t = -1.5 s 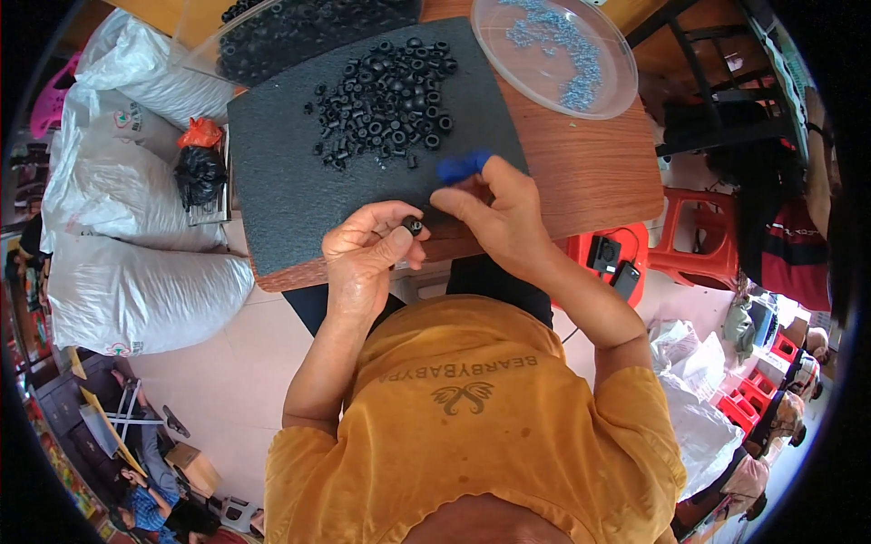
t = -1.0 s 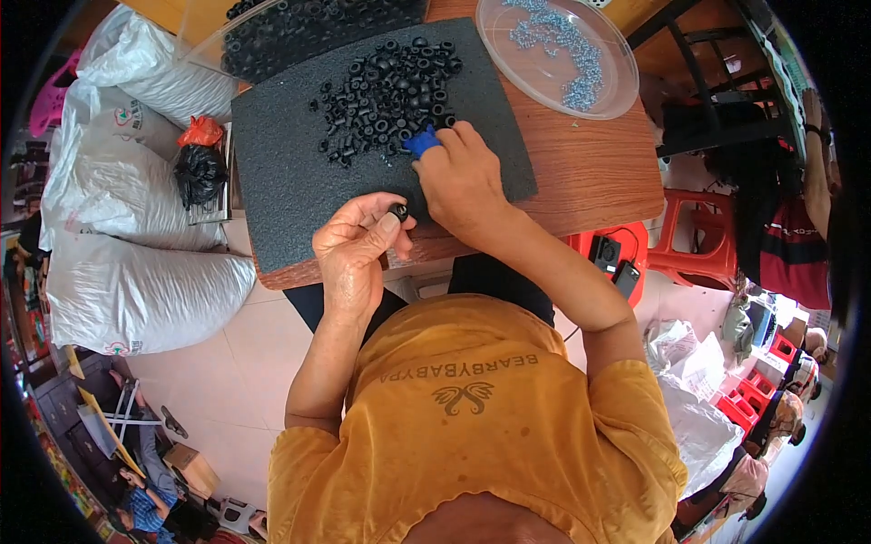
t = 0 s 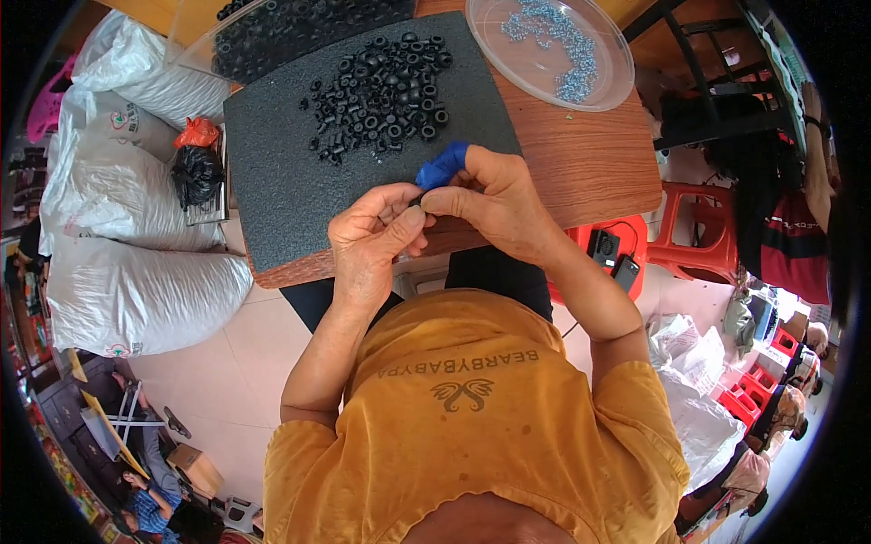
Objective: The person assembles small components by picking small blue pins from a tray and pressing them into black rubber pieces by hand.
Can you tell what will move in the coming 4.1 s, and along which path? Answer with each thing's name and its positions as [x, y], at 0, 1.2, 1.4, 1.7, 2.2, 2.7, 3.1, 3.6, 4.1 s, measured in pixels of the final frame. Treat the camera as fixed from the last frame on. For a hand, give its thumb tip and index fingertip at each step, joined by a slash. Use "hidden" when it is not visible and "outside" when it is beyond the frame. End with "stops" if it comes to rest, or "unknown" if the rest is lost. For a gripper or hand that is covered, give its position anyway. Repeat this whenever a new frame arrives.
black rubber cap: [415, 204] [422, 202] [424, 205] [427, 209] [427, 214] [429, 218] [433, 220] [444, 217] [434, 196]
small black plug: hidden [438, 199] [438, 201] [439, 207] [443, 211] [443, 215] [445, 217] hidden hidden
left hand: [417, 208]/[420, 190] [422, 208]/[426, 190] [425, 211]/[427, 191] [430, 215]/[432, 197] [431, 219]/[433, 202] [421, 215]/[432, 205] [427, 215]/[434, 208] [434, 215]/[437, 213] [420, 189]/[425, 190]
right hand: [431, 201]/[435, 192] [448, 204]/[448, 185] [449, 206]/[449, 183] [450, 208]/[450, 186] [452, 214]/[451, 191] [456, 213]/[450, 195] [457, 216]/[451, 202] [457, 220]/[463, 210] [437, 222]/[458, 193]

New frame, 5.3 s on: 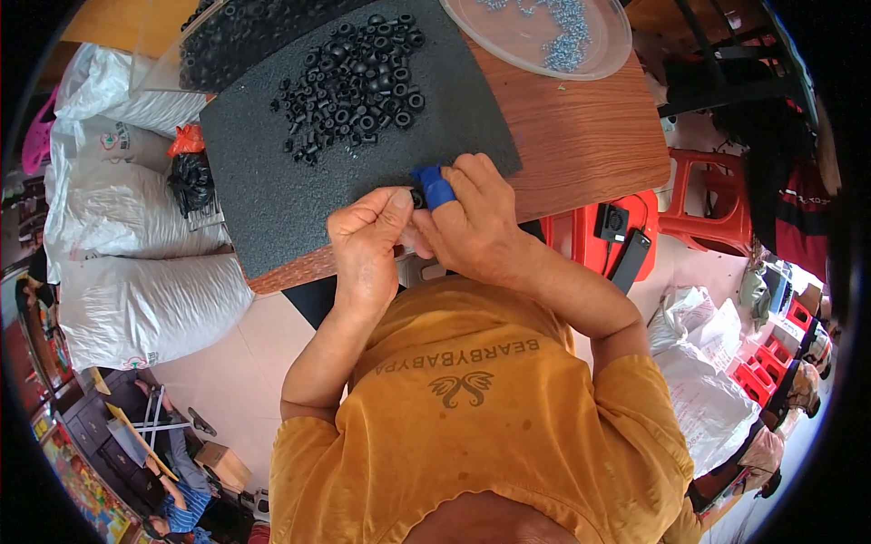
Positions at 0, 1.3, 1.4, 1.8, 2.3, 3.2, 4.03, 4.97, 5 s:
black rubber cap: [416, 197] [422, 190] [421, 187] [464, 42] outside hidden hidden hidden hidden
small blue pin: hidden hidden hidden hidden hidden hidden [490, 109] [431, 169] [429, 171]
left hand: [403, 189]/[423, 201] [415, 180]/[431, 200] [415, 180]/[429, 201] [417, 167]/[430, 191] [342, 180]/[356, 173] [405, 140]/[419, 120] [402, 152]/[414, 138] [412, 171]/[412, 166] [401, 168]/[403, 162]
right hand: [420, 214]/[442, 209] [441, 217]/[456, 210] [446, 220]/[457, 211] [445, 208]/[458, 203] outside [498, 39]/[513, 37] [498, 117]/[500, 100] [446, 182]/[445, 161] [441, 185]/[439, 161]

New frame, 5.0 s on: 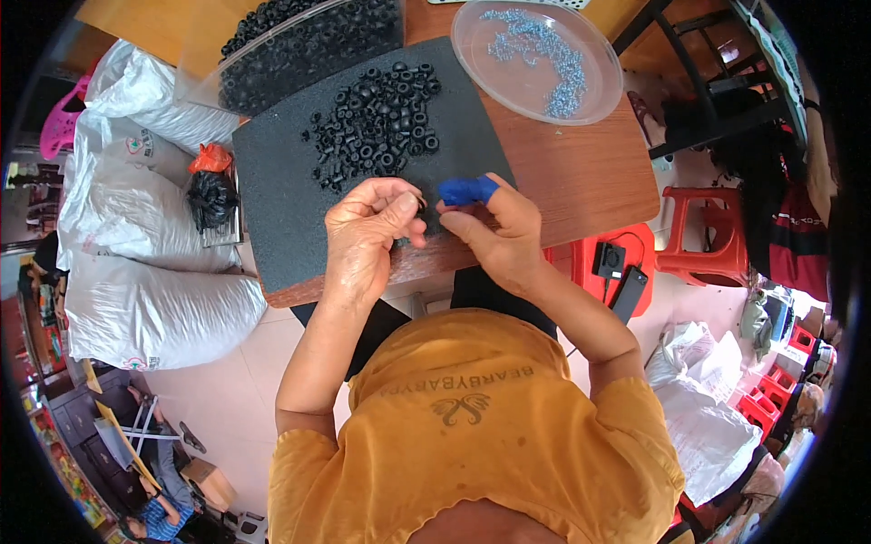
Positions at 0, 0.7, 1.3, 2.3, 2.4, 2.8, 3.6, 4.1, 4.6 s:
black rubber cap: [419, 203] [367, 231] [344, 227] [361, 233] [361, 234] [368, 239] [317, 229] [349, 219] [376, 228]
left hand: [416, 200]/[418, 195] [365, 233]/[361, 220] [345, 230]/[340, 217] [366, 239]/[356, 217] [366, 238]/[358, 216] [365, 242]/[361, 224] [315, 230]/[316, 220] [346, 222]/[344, 211] [376, 234]/[372, 217]
right hand: [449, 217]/[449, 196] [402, 215]/[405, 201] [376, 202]/[381, 199] [366, 226]/[389, 221] [365, 226]/[388, 224] [367, 225]/[386, 228] [344, 211]/[345, 200] [370, 249]/[372, 243] [395, 252]/[392, 238]

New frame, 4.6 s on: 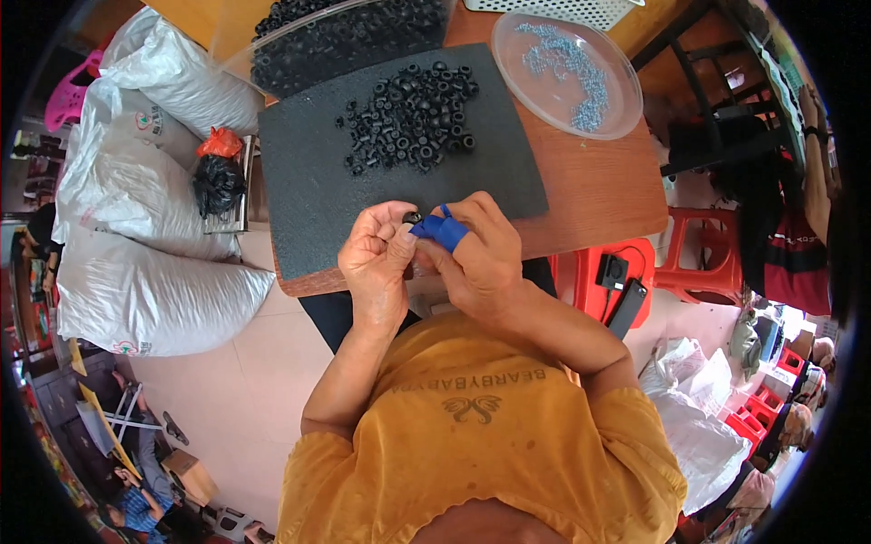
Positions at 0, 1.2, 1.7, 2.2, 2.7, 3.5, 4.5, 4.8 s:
black rubber cap: [411, 219] [446, 231] [453, 233] [460, 221] [467, 210] [468, 218] stops
left hand: [411, 224]/[406, 208] [439, 232]/[450, 220] [448, 230]/[455, 223] [460, 223]/[463, 223] [458, 211]/[462, 210] [456, 210]/[471, 223] [458, 222]/[466, 233] [463, 222]/[473, 233]
right hand: [429, 244]/[431, 229] [468, 230]/[472, 210] [469, 231]/[475, 218] [478, 226]/[479, 212] [466, 237]/[489, 221] [474, 230]/[489, 212] [467, 242]/[493, 236] [475, 250]/[495, 245]

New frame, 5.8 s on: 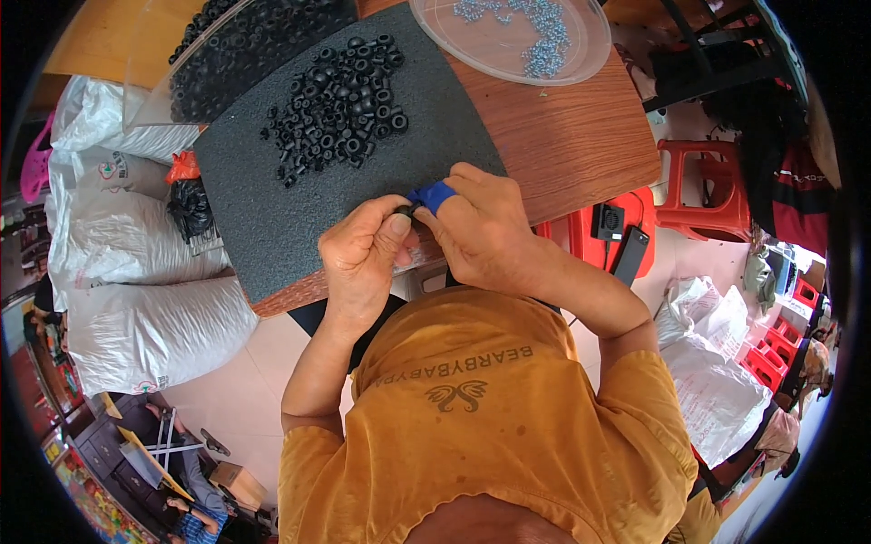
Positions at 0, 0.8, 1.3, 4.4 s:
right hand: [427, 214]/[448, 219] [429, 214]/[452, 225] [429, 209]/[433, 206] [425, 199]/[422, 183]

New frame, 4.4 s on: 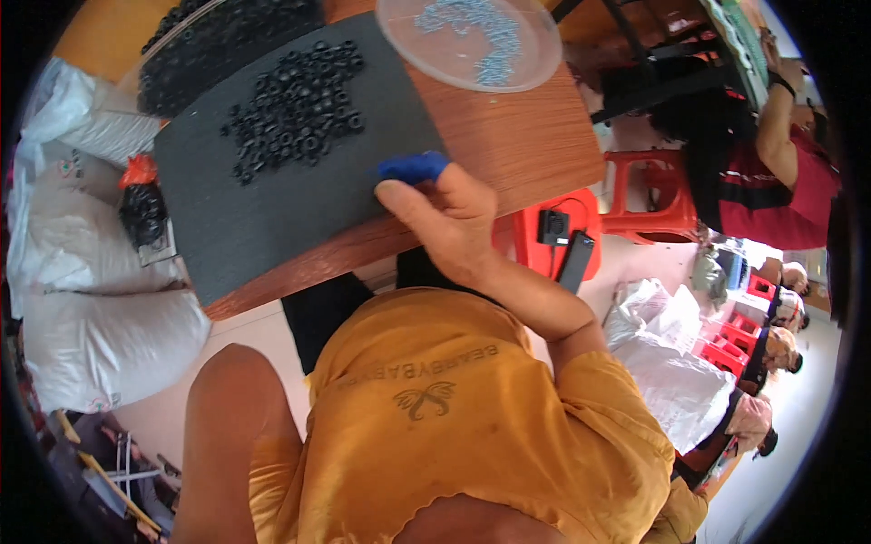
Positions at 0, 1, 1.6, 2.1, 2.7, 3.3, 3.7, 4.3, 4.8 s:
black rubber cap: hidden [355, 194] [343, 181] [337, 181] [335, 187] [353, 199] [365, 207] [369, 214] [373, 215]
small black plug: hidden hidden [363, 187] [357, 190] [357, 199] [376, 195] [378, 199] [382, 207] [385, 210]
right hand: [390, 193]/[388, 178] [373, 194]/[369, 182] [367, 200]/[365, 179] [364, 204]/[361, 177] [364, 219]/[372, 149] [385, 201]/[395, 161] [389, 206]/[394, 159] [388, 215]/[397, 182] [398, 215]/[397, 189]

